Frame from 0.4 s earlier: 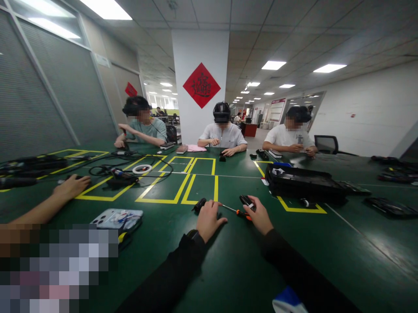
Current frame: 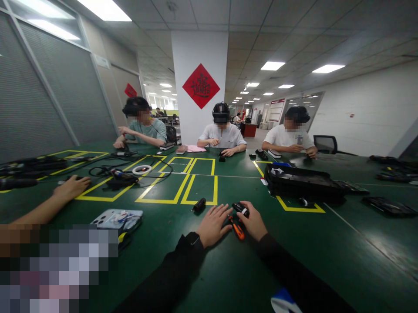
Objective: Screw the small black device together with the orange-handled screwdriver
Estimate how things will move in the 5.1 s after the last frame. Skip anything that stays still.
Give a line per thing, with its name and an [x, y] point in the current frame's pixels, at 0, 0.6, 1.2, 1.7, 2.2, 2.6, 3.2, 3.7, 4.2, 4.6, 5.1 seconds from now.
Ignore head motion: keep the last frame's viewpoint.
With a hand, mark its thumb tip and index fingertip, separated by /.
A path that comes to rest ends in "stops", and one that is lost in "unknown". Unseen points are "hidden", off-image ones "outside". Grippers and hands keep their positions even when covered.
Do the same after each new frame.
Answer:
small black device with white band: [241, 210] [292, 211] [333, 212] [322, 212] [328, 211] [326, 211] stops
left hand: [232, 227]/[234, 211] [224, 217]/[219, 204] [220, 217]/[216, 215] [219, 218]/[214, 215] [216, 217]/[213, 217] [227, 205]/[227, 204] [228, 207]/[226, 201] [238, 220]/[239, 207] [239, 229]/[239, 219] stops

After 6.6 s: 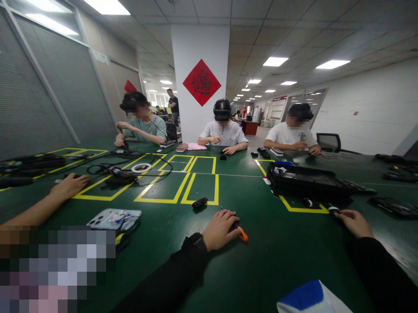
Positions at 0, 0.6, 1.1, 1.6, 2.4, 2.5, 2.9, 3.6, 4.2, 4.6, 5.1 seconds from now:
orange-handled screwdriver: [240, 232] [240, 232] [240, 232] [240, 232] [240, 232] [240, 232] [240, 232] [232, 224] [239, 218] [236, 219] [236, 219]
small black device: [199, 203] [199, 203] [199, 203] [199, 203] [199, 203] [199, 203] [204, 203] [210, 204] stops
left hand: [242, 231]/[241, 220] [242, 231]/[241, 220] [241, 231]/[242, 221] [241, 231]/[241, 220] [220, 208]/[217, 196] [210, 203]/[204, 193] [209, 206]/[205, 201] [215, 207]/[208, 202] [216, 203]/[217, 203] [219, 205]/[217, 203] [218, 209]/[217, 203]
right hand: [337, 213]/[341, 213] [336, 214]/[340, 214] [349, 217]/[349, 217] [339, 216]/[343, 214] [290, 215]/[288, 216] [272, 234]/[268, 236] unknown

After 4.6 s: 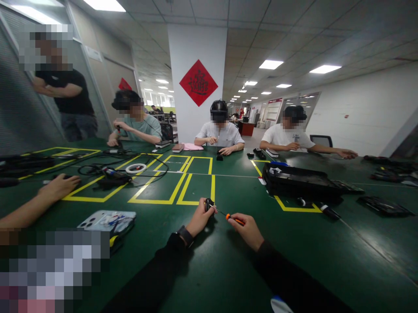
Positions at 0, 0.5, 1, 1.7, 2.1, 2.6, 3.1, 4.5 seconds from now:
right hand: [231, 219]/[229, 222] [231, 222]/[229, 219] stops

